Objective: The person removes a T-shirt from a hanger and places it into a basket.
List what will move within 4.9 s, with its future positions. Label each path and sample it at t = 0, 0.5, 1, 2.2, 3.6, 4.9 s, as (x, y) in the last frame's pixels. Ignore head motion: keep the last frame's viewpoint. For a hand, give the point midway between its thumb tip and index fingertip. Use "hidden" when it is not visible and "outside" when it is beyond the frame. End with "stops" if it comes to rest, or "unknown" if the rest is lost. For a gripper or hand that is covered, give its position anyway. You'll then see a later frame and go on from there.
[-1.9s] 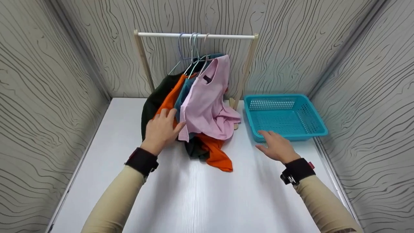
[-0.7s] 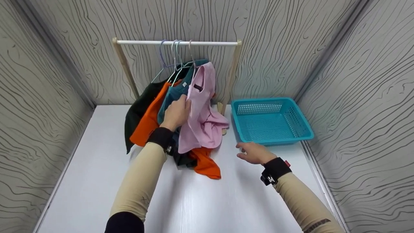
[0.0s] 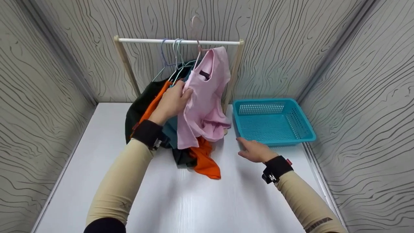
pink T-shirt: (205, 104) (183, 118) (190, 126) (208, 144) (203, 144) (196, 163)
pink hanger: (199, 53) (191, 72) (205, 95) (214, 116) (189, 118) (220, 116)
left hand: (195, 95) (170, 112) (171, 125) (215, 123) (188, 127) (224, 119)
right hand: (243, 151) (246, 144) (245, 112) (243, 131) (257, 133) (220, 156)

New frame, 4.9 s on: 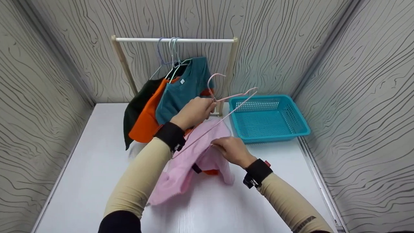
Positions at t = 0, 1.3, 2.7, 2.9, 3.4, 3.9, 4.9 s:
pink T-shirt: (194, 159) (196, 164) (195, 163) (191, 164) (194, 167) (209, 163) (244, 125)
pink hanger: (217, 110) (199, 82) (210, 74) stops
left hand: (220, 114) (205, 79) (202, 113) (198, 130) (194, 154) (188, 157) (188, 160)
right hand: (217, 151) (239, 163) (217, 159) (204, 165) (208, 171) (230, 158) (265, 93)

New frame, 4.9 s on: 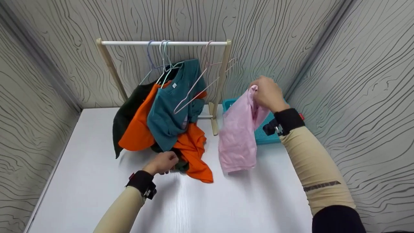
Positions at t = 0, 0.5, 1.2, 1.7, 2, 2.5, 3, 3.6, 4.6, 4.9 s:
pink T-shirt: (239, 131) (264, 94) (244, 123) (248, 119) (250, 126) stops
teal T-shirt: (175, 105) (175, 105) (175, 105) (175, 105) (175, 105) (179, 106) (183, 106) (180, 95) (147, 139) (148, 148)
mint green hanger: (170, 70) (170, 70) (170, 70) (170, 70) (170, 70) (171, 71) (173, 70) (172, 54) (144, 105) (153, 130)
left hand: (183, 167) (180, 169) (182, 173) (180, 156) (170, 122) (165, 108) (173, 104) (163, 91) (117, 130) (117, 138)
right hand: (259, 97) (288, 59) (255, 109) (243, 134) (237, 143) (234, 155) (234, 159) (235, 159) (224, 163) (224, 161)

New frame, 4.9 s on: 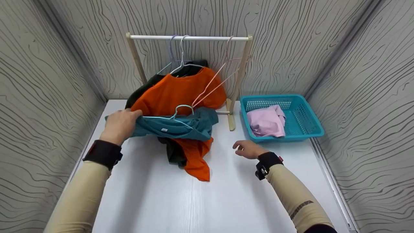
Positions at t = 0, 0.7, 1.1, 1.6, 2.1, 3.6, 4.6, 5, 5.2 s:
teal T-shirt: (175, 127) (215, 133) (220, 127) (218, 135) (217, 135) (208, 157) (203, 159) stops
mint green hanger: (173, 119) (217, 110) (227, 101) (217, 110) (205, 112) (237, 117) (176, 105) (188, 73) (200, 65)
left hand: (141, 124) (189, 120) (198, 118) (219, 120) (207, 120) (241, 120) (176, 110) (187, 83) (197, 73)
right hand: (239, 155) (254, 114) (261, 116) (250, 121) (266, 128) (241, 160) (249, 161) stops

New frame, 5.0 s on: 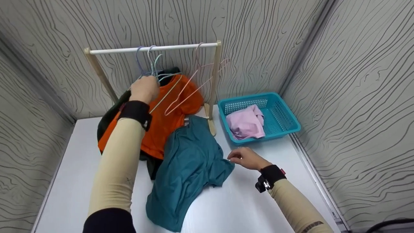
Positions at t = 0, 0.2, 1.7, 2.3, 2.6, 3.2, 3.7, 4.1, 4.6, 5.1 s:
teal T-shirt: (186, 170) (186, 170) (186, 170) (206, 176) (204, 177) (210, 173) (231, 137) (248, 92) (245, 116) (246, 116)
mint green hanger: (160, 84) (172, 75) (184, 81) stops
left hand: (160, 95) (169, 84) (162, 126) (171, 161) (176, 165) (176, 167) (176, 167) (172, 170) (172, 173) (170, 163)
right hand: (234, 166) (232, 165) (199, 179) (227, 173) (221, 183) (233, 158) (244, 113) (274, 72) (254, 110) (246, 130)

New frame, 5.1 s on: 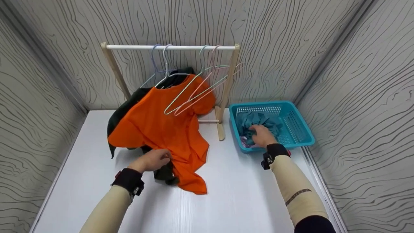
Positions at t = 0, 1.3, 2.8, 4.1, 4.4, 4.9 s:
orange T-shirt: (168, 122) (175, 125) (157, 148) (204, 152) stops
white hanger: (167, 76) (170, 77) (133, 118) (204, 115) (200, 124) (191, 125)
left hand: (175, 164) (162, 106) (113, 138) (192, 133) (204, 134) (194, 134)
right hand: (256, 138) (237, 163) (233, 168) (245, 136) (243, 139) (255, 138)

